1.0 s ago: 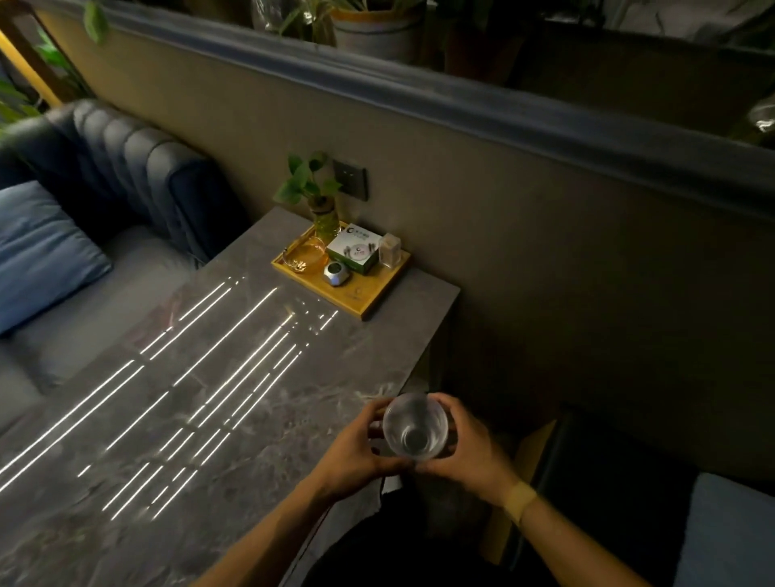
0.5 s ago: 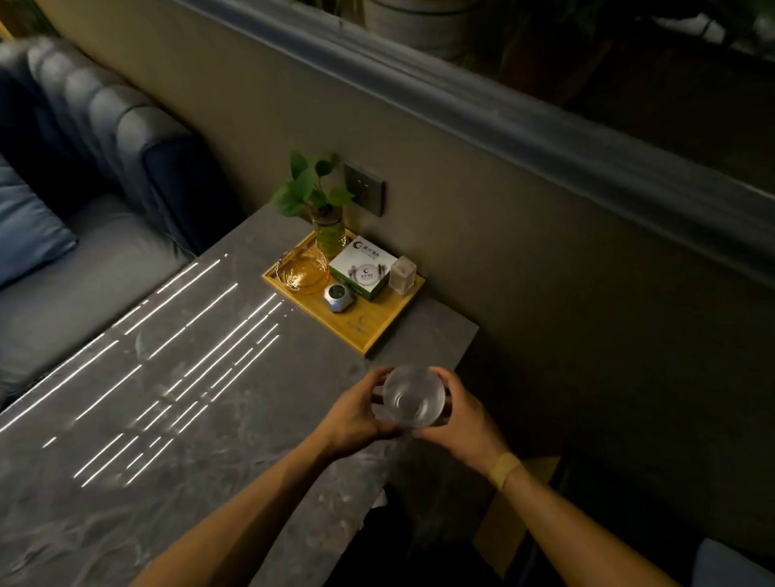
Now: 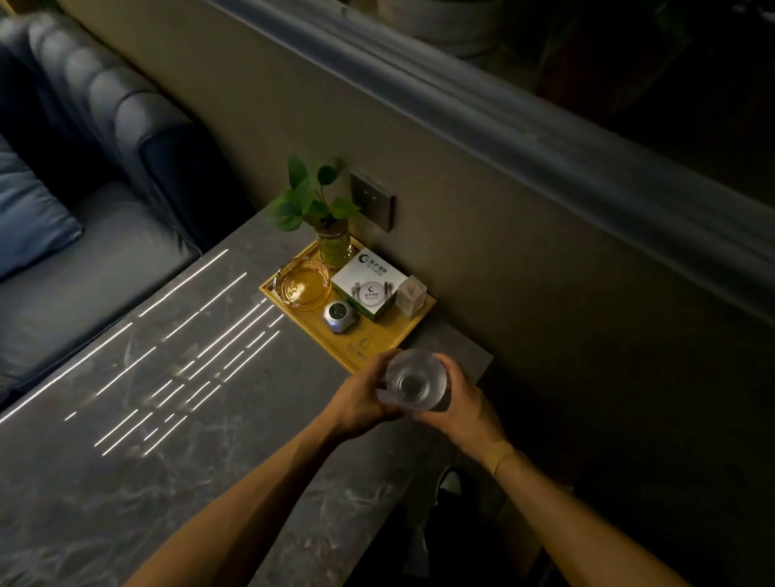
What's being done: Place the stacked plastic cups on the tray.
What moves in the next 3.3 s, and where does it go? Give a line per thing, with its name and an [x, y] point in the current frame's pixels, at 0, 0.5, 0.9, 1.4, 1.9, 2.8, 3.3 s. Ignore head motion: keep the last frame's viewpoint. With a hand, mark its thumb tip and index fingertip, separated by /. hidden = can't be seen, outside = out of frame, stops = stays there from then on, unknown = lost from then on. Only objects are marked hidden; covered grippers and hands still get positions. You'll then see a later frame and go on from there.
stacked clear plastic cups: [415, 380] [419, 370] [418, 369] [421, 369] [435, 343] [446, 311] [443, 314]
left hand: [410, 410]/[404, 348] [414, 398]/[408, 341] [386, 423]/[390, 367] [385, 447]/[399, 384] [397, 413]/[416, 351] [409, 380]/[427, 312] [420, 379]/[423, 314]
right hand: [409, 414]/[427, 357] [412, 406]/[433, 345] [424, 444]/[440, 378] [423, 465]/[433, 393] [438, 429]/[444, 364] [453, 390]/[455, 326] [453, 382]/[456, 323]

